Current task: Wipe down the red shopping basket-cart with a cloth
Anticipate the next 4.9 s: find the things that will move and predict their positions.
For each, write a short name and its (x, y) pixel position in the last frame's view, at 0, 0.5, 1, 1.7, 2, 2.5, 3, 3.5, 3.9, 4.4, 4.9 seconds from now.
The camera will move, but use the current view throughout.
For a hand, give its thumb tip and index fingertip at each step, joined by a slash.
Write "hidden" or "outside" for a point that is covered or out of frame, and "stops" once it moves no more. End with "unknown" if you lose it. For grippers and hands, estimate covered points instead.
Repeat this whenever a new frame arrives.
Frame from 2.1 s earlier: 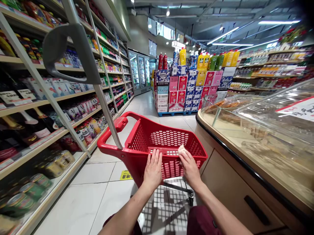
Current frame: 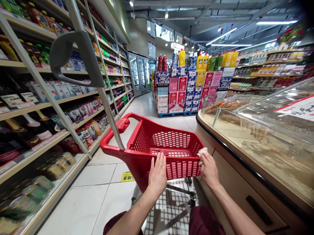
small white cloth: (202, 153) (177, 153) (186, 152) (168, 150) (165, 150) (156, 149) (129, 145) (161, 148) (179, 150) (205, 150) (189, 148)
left hand: (163, 172)/(165, 156) (164, 171)/(165, 155) (160, 170)/(161, 155) (154, 165)/(153, 151) (151, 167)/(152, 152) (146, 164)/(147, 150) (122, 159)/(122, 144) (141, 161)/(142, 147) (153, 165)/(154, 150) (158, 166)/(159, 151) (162, 167)/(162, 152)
right hand: (201, 164)/(195, 152) (189, 165)/(181, 155) (189, 162)/(182, 151) (176, 161)/(169, 153) (171, 160)/(164, 151) (165, 162)/(157, 152) (139, 157)/(132, 148) (167, 156)/(160, 149) (185, 160)/(177, 150) (200, 158)/(195, 148) (197, 159)/(190, 149)

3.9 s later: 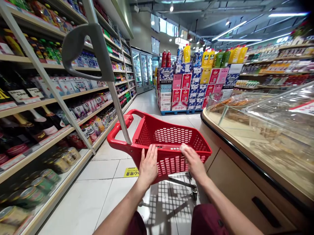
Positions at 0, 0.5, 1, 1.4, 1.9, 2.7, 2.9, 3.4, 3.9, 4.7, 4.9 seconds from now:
small white cloth: (184, 148) (210, 150) (193, 147) (187, 148) (196, 148) (196, 148) (178, 148) (180, 150) (182, 155) (166, 143) (141, 145)
left hand: (156, 162)/(158, 148) (162, 163)/(163, 149) (166, 164)/(166, 150) (166, 165)/(166, 151) (166, 166)/(166, 152) (167, 169)/(167, 153) (166, 168)/(166, 152) (155, 163)/(156, 148) (137, 158)/(137, 144) (133, 156)/(135, 142) (134, 156)/(138, 144)
right hand: (189, 158)/(181, 148) (205, 158)/(199, 147) (201, 158)/(195, 148) (197, 158)/(189, 150) (196, 155)/(188, 147) (195, 155)/(187, 149) (189, 157)/(180, 151) (188, 161)/(180, 153) (186, 164)/(179, 159) (168, 151)/(161, 143) (147, 157)/(139, 149)

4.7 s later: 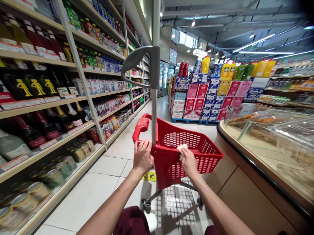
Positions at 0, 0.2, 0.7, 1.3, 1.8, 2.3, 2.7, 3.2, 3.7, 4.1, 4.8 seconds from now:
red shopping basket-cart: (176, 150) (178, 150) (175, 148) (173, 145) (171, 144) (176, 145) (177, 144) (177, 142) (177, 141) (178, 141) (179, 143)
small white cloth: (182, 149) (159, 146) (173, 95) (186, 144) (208, 145) (203, 144) (202, 139) (193, 140) (170, 135) (164, 133) (180, 138)
left hand: (151, 155)/(153, 143) (152, 155)/(156, 144) (158, 156)/(161, 145) (174, 146)/(175, 143) (166, 139)/(166, 134) (173, 146)/(176, 140) (178, 147)/(179, 140) (193, 149)/(195, 134) (169, 140)/(174, 132) (167, 137)/(171, 130) (183, 142)/(186, 137)
right hand: (183, 156)/(176, 147) (164, 158)/(157, 149) (175, 119)/(167, 110) (193, 150)/(184, 142) (214, 152)/(206, 144) (203, 150)/(195, 144) (205, 150)/(197, 141) (195, 140)/(195, 128) (201, 144)/(199, 135) (204, 146)/(202, 136) (209, 151)/(208, 139)

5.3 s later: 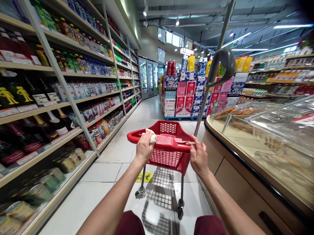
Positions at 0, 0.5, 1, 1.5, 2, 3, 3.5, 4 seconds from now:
red shopping basket-cart: (165, 144) (164, 143) (163, 145) (163, 145) (164, 146) (162, 149) (165, 155) (167, 158)
small white cloth: (152, 137) (171, 141) (176, 145) (150, 137) (146, 137) (188, 160) (181, 155) (145, 161)
left hand: (161, 141)/(163, 135) (169, 145)/(172, 139) (171, 149)/(174, 142) (156, 142)/(158, 136) (148, 138)/(149, 135) (188, 160)/(189, 155) (174, 162)/(178, 156) (146, 164)/(150, 157)
right hand: (192, 148)/(191, 136) (190, 147)/(189, 136) (189, 148)/(189, 138) (191, 148)/(188, 140) (185, 149)/(184, 143) (197, 155)/(191, 149) (203, 156)/(200, 152) (189, 158)/(189, 153)

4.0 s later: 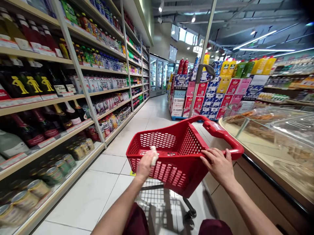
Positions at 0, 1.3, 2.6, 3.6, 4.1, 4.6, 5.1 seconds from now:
red shopping basket-cart: (177, 155) (189, 168) (179, 168) (178, 163) stops
small white cloth: (154, 155) (152, 165) (206, 171) (233, 171) (216, 179) (221, 178) (200, 160)
left hand: (155, 159)/(159, 153) (147, 166)/(153, 161) (171, 180)/(177, 164) (162, 178)/(167, 160) unknown
right hand: (201, 157)/(201, 152) (206, 168)/(203, 167) (205, 177)/(211, 161) (225, 185)/(222, 174) (223, 183)/(217, 173) (215, 185)/(209, 176) (195, 179)/(191, 171)

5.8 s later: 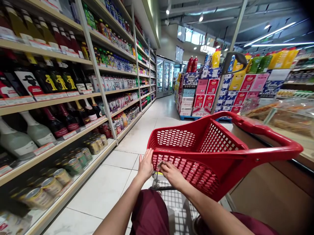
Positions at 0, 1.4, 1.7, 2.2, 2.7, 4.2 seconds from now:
red shopping basket-cart: (202, 155) (204, 151) (204, 151) (205, 151) (204, 149) (200, 148)
small white cloth: (161, 166) (204, 167) (213, 166) (223, 169) (219, 171) (250, 149)
left hand: (148, 164)/(154, 150) (178, 166)/(185, 151) (187, 167)/(195, 151) (200, 173)/(206, 155) (225, 180)/(223, 174) (192, 165)/(198, 149)
right hand: (160, 167)/(157, 164) (204, 168)/(197, 161) (215, 169)/(207, 162) (225, 177)/(216, 166) (225, 184)/(225, 172) (242, 171)/(232, 160)

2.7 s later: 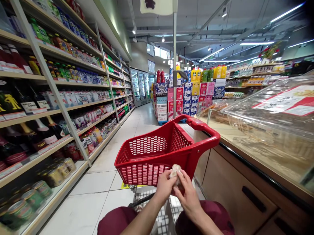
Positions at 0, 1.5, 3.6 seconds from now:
small white cloth: (175, 173) (192, 148) (138, 157)
left hand: (178, 180)/(178, 174) (157, 173)/(160, 156) (121, 172)/(124, 159)
right hand: (179, 184)/(179, 172) (190, 167)/(182, 160) (136, 169)/(135, 166)

